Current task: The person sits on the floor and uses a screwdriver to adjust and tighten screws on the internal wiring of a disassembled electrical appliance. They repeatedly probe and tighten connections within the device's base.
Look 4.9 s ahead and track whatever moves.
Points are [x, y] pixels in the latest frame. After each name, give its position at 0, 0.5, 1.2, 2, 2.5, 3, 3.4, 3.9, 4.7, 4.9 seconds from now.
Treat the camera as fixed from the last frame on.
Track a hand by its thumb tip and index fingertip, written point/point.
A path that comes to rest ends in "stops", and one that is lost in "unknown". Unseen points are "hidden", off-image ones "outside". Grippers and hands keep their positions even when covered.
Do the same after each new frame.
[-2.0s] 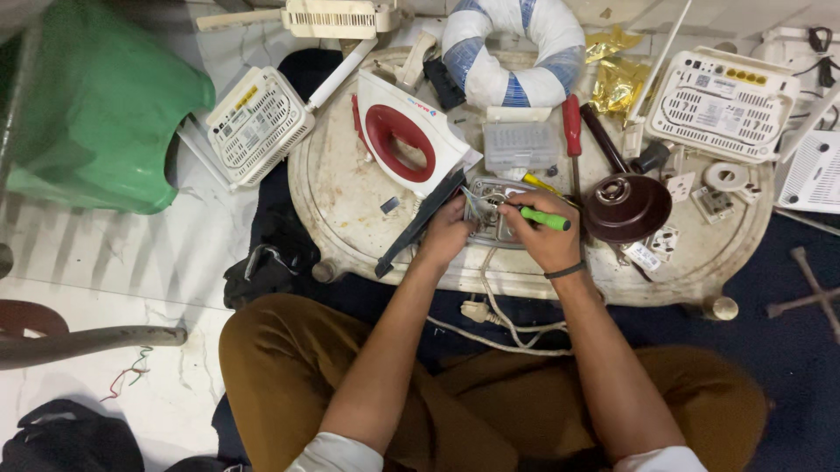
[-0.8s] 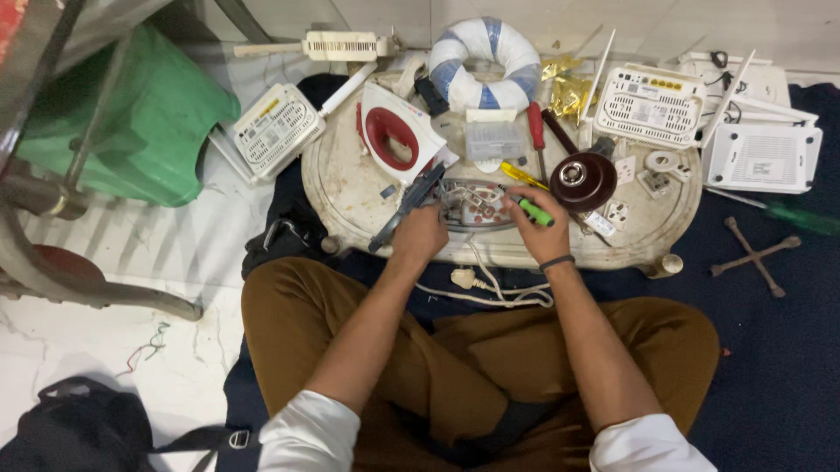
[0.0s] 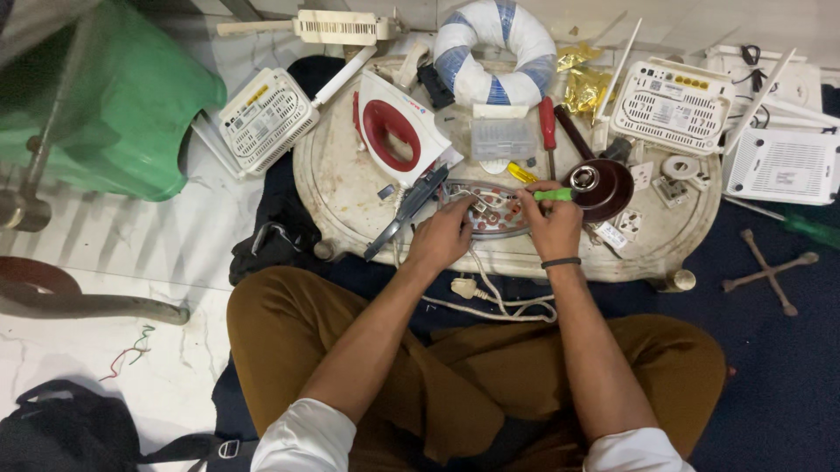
green-handled screwdriver: [541, 195] [546, 184] [549, 182] [542, 185] [520, 192] [520, 192] [521, 191] [520, 191] [529, 187] [525, 186]
left hand: [467, 226]/[473, 196] [471, 223]/[479, 192] [467, 207]/[466, 197] stops
right hand: [520, 193]/[530, 191] [530, 182]/[539, 181] [532, 180]/[541, 182] [522, 187]/[534, 187] [501, 197]/[500, 193] [499, 194]/[500, 191] [502, 192]/[502, 189] [499, 192]/[500, 188] [510, 186]/[510, 189] [506, 187]/[506, 192]

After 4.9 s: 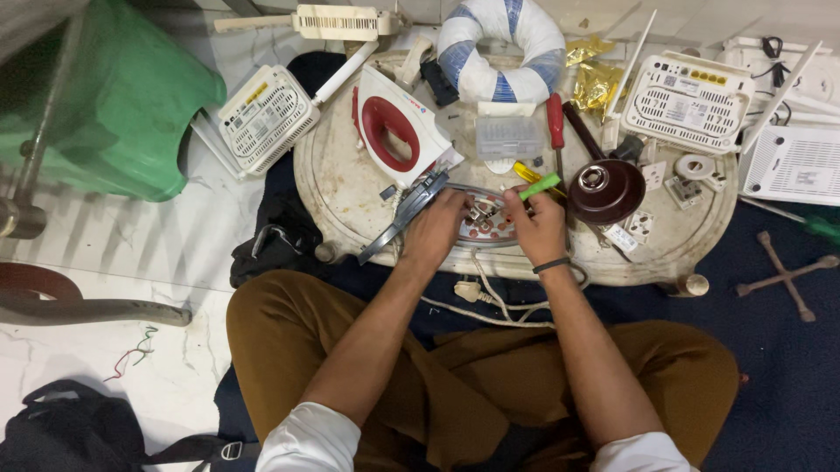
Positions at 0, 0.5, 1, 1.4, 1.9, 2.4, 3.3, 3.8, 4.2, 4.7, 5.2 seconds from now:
green-handled screwdriver: [528, 193] [528, 195] [527, 195] [524, 198] [527, 198] [526, 198] [538, 193] [559, 180] [552, 181] [552, 186] [570, 182]
left hand: [465, 214]/[468, 204] [466, 215]/[470, 205] [468, 215]/[466, 205] [469, 215]/[465, 207] [469, 215]/[464, 206] [455, 218]/[467, 205] [463, 216]/[468, 201] [455, 204]/[458, 195] [488, 219]/[489, 207] [493, 229]/[495, 224] [483, 210]/[481, 218]
right hand: [508, 194]/[508, 198] [509, 194]/[509, 194] [508, 195]/[507, 195] [504, 198]/[506, 197] [509, 196]/[507, 196] [507, 195]/[507, 196] [519, 191]/[522, 189] [544, 180]/[535, 193] [539, 186]/[521, 196] [538, 184]/[525, 194] [558, 177]/[542, 185]

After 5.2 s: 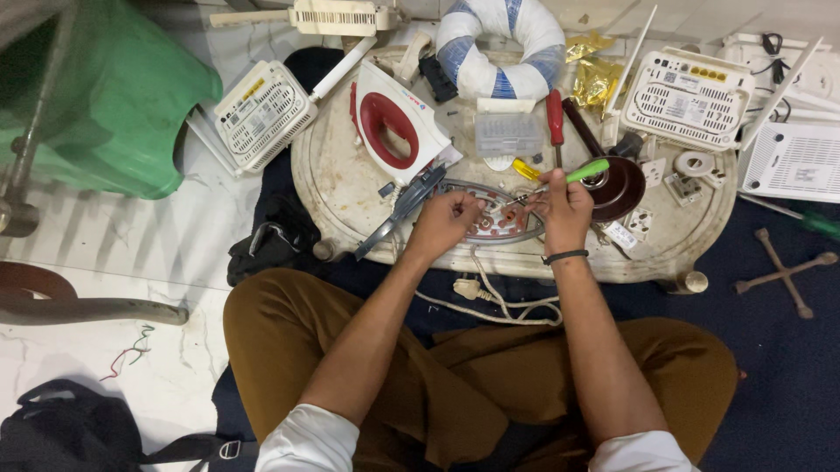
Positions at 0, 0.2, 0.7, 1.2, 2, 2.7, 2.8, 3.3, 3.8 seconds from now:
green-handled screwdriver: [571, 177] [567, 179] [567, 177] [568, 177] [558, 181] [553, 182] [552, 182] [548, 185] [546, 186]
left hand: [483, 207]/[481, 214] [479, 201]/[477, 204] [478, 204]/[478, 205] [478, 205]/[478, 206] [470, 202]/[471, 191] [468, 203]/[470, 190] [467, 204]/[470, 190] [465, 209]/[469, 194] [462, 213]/[471, 197]
right hand: [559, 172]/[542, 181] [555, 173]/[540, 182] [556, 171]/[537, 181] [561, 170]/[540, 181] [545, 176]/[532, 182] [537, 178]/[528, 178] [536, 177]/[529, 177] [531, 181]/[528, 178] [529, 182]/[529, 177]

